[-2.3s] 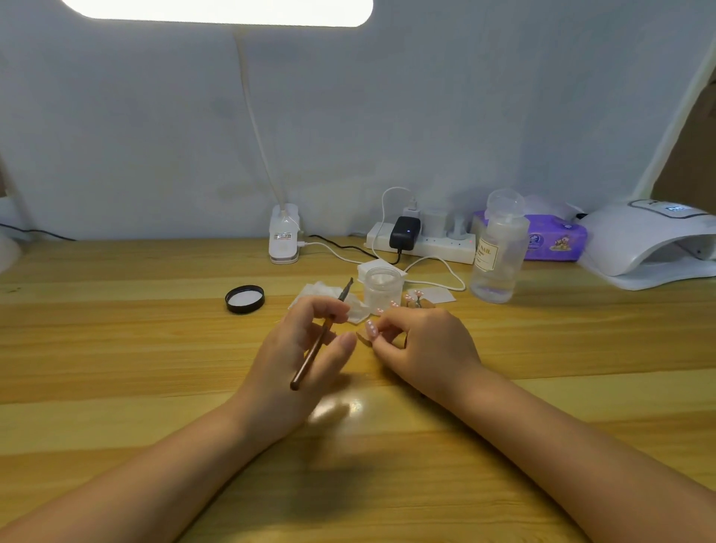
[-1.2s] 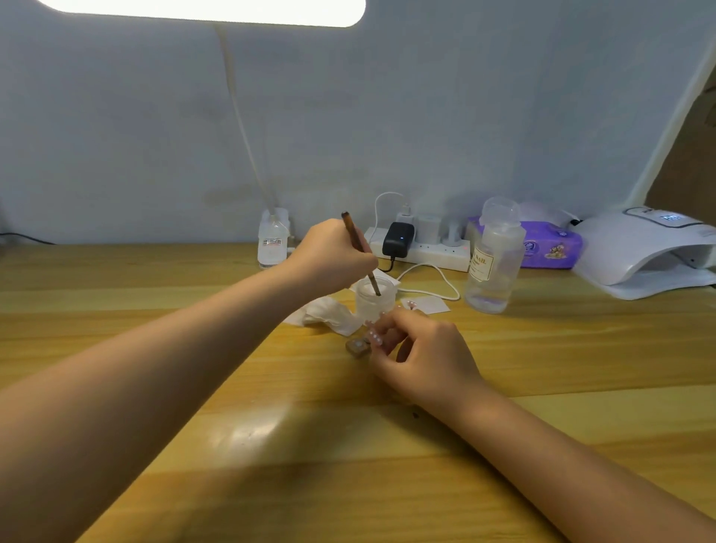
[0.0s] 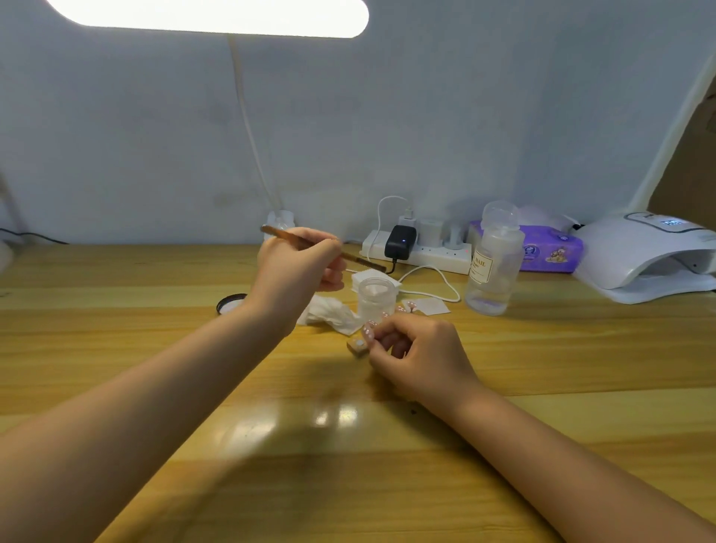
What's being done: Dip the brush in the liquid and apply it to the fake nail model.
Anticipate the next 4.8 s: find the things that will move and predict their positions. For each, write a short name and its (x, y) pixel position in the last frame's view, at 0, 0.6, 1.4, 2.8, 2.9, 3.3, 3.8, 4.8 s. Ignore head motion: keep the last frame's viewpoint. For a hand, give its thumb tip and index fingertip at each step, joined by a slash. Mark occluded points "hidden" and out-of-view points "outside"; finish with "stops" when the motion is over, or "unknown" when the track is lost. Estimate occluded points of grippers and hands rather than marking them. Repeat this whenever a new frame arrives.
brown-handled nail brush: (323, 249) (305, 352) (294, 374) (296, 371) (294, 368) (293, 369) (296, 360) (305, 360)
left hand: (334, 247)/(340, 250) (333, 341)/(337, 324) (322, 356)/(335, 349) (324, 357)/(336, 353) (326, 352)/(336, 344) (320, 354)/(337, 347) (326, 346)/(336, 342) (335, 352)/(343, 336)
right hand: (366, 341)/(366, 339) (374, 333)/(371, 328) stops

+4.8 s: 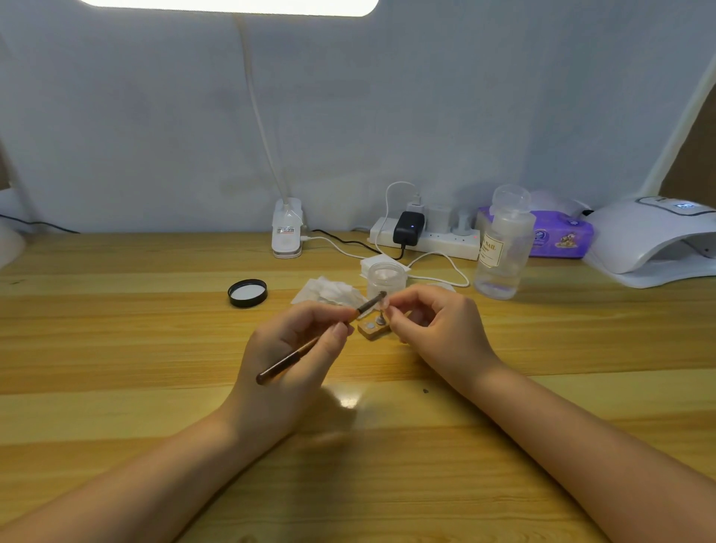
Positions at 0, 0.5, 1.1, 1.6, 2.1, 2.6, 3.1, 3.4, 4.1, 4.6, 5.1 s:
brown-handled nail brush: (320, 338) (322, 344) (314, 348) (315, 342) (309, 327) (314, 333) (317, 330) (315, 338) (323, 344) (312, 346) (312, 337)
left hand: (349, 330)/(357, 316) (352, 335)/(361, 325) (340, 332)/(356, 327) (337, 325)/(353, 323) (327, 317)/(343, 308) (328, 316)/(349, 315) (334, 320)/(350, 312) (333, 320)/(352, 314) (347, 333)/(363, 321) (335, 327)/(353, 325) (338, 321)/(352, 316)

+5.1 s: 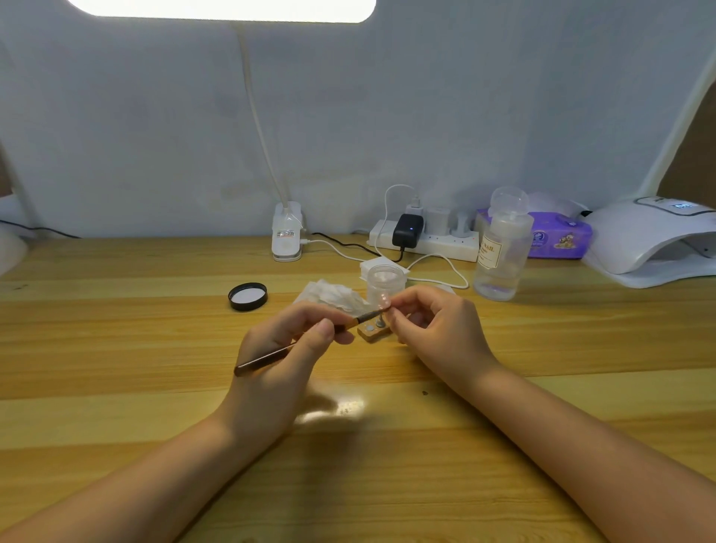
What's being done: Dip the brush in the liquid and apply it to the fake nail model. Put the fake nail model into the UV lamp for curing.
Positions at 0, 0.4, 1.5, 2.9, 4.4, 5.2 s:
brown-handled nail brush: (311, 340) (311, 342) (296, 324) (304, 327) (530, 290) (527, 295)
wooden stand with fake nails: (393, 318) (392, 318) (392, 314) (396, 319) outside (689, 267)
left hand: (337, 324)/(351, 319) (330, 325)/(351, 322) (312, 307)/(325, 298) (320, 314)/(333, 304) (543, 282)/(556, 284) (547, 288)/(552, 293)
right hand: (387, 311)/(384, 306) (387, 311)/(383, 306) (363, 324)/(364, 325) (417, 311)/(428, 290) outside (675, 271)/(699, 293)

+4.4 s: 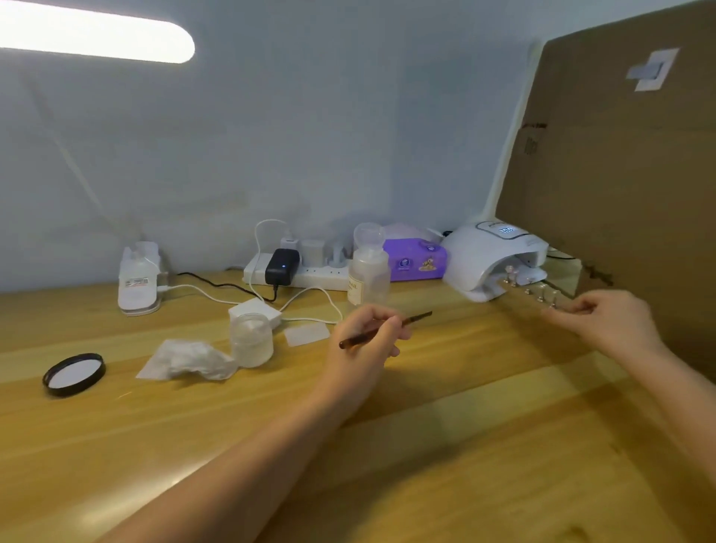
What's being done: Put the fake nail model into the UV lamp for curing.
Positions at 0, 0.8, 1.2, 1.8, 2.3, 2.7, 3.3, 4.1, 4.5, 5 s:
brown-handled nail brush: (385, 329) (385, 332) (385, 332) (387, 339) (386, 335) (370, 335) (236, 322) (248, 349) (245, 346) (243, 344)
wooden stand with fake nails: (535, 296) (515, 282) (501, 280) stops
crumpled white tissue: (196, 359) (196, 359) (196, 359) (196, 359) (196, 359) (196, 359) (196, 359) (205, 362) (190, 387) (182, 382)
left hand: (395, 320)/(405, 322) (401, 324)/(406, 327) (401, 327)/(408, 328) (403, 331)/(411, 332) (400, 329)/(406, 330) (390, 323)/(397, 322) (172, 343)/(163, 320) (169, 350)/(176, 338) (208, 350)/(183, 345) (169, 325)/(194, 316)
right hand: (539, 309)/(559, 317) (508, 284)/(525, 301) (513, 248)/(515, 249) (490, 236)/(495, 232) (490, 258)/(497, 244) (392, 288)/(358, 277) (183, 300)/(221, 341) (192, 348)/(224, 356) (182, 356)/(227, 358) (173, 348)/(223, 354)

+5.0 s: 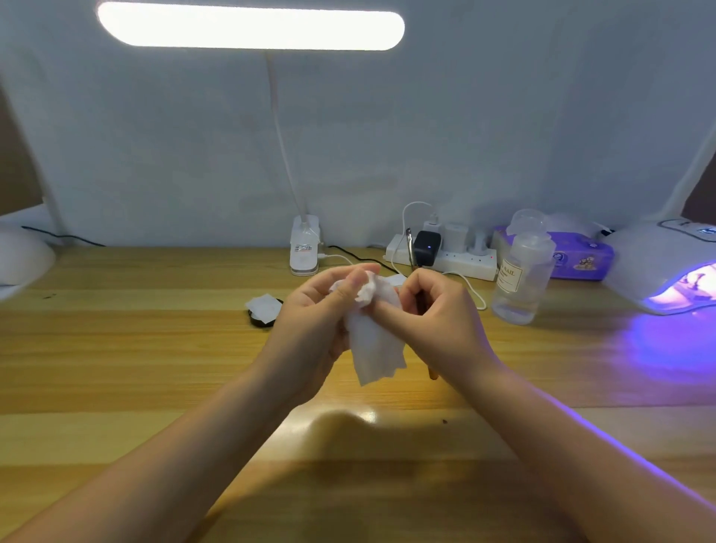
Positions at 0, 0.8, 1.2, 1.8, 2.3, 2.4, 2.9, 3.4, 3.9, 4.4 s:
brown-handled nail brush: (422, 306) (426, 303) (423, 303) (422, 304) (423, 301) (421, 302) (410, 313) (403, 319) (402, 319) (381, 327)
crumpled white tissue: (373, 328) (363, 324) (366, 352) (361, 345) (328, 318) (333, 297) (326, 305) stops
small white wipe pad: (264, 307) (264, 307) (264, 307) (264, 307) (264, 307) hidden hidden hidden (262, 260) (266, 291)
left hand: (370, 278)/(383, 275) (379, 286)/(371, 281) (397, 299)/(402, 321) (391, 308)/(395, 310) (329, 275)/(329, 284) (321, 264)/(320, 258) (294, 295)/(283, 280) (269, 289)/(256, 314) (257, 244)/(251, 265) (222, 284)/(214, 284)
right hand: (366, 298)/(400, 313) (367, 315)/(402, 311) (372, 319)/(400, 313) (374, 310)/(401, 311) (374, 290)/(400, 309) (384, 286)/(394, 307) (382, 303)/(378, 314) (377, 311)/(373, 326) (376, 312)/(373, 329) (351, 322)/(349, 335)

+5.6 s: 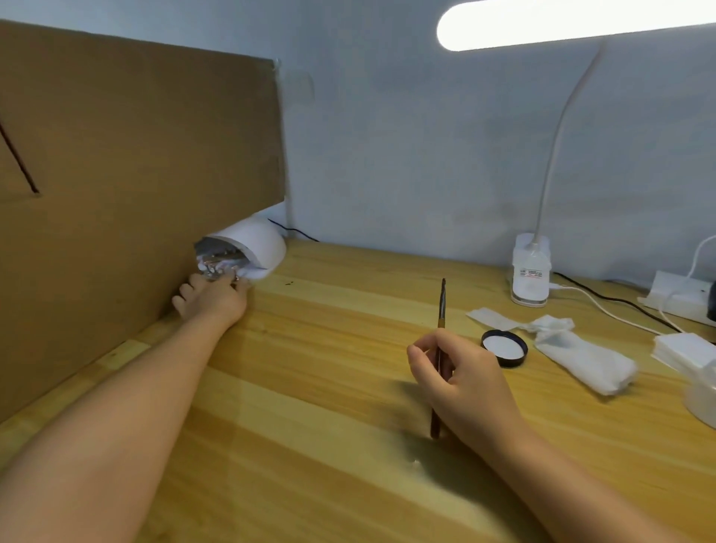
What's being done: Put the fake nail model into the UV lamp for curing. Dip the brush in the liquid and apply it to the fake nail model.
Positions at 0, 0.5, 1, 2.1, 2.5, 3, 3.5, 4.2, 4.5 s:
brown-handled nail brush: (440, 358) (440, 360) (468, 334) outside outside outside (697, 478) (615, 407) (610, 406)
wooden stand with fake nails: (222, 277) (241, 290) (345, 337) (611, 427) (634, 435) (692, 460) stops
left hand: (242, 279)/(231, 278) (268, 291)/(259, 289) (355, 356)/(374, 331) (523, 375)/(519, 336) (538, 389)/(539, 343) (627, 417)/(639, 382) outside (645, 419)/(656, 373) (635, 414)/(650, 373)
right hand: (410, 351)/(412, 364) (409, 351)/(412, 366) (432, 313)/(431, 330) outside outside outside outside/(664, 385) outside (704, 408)/outside

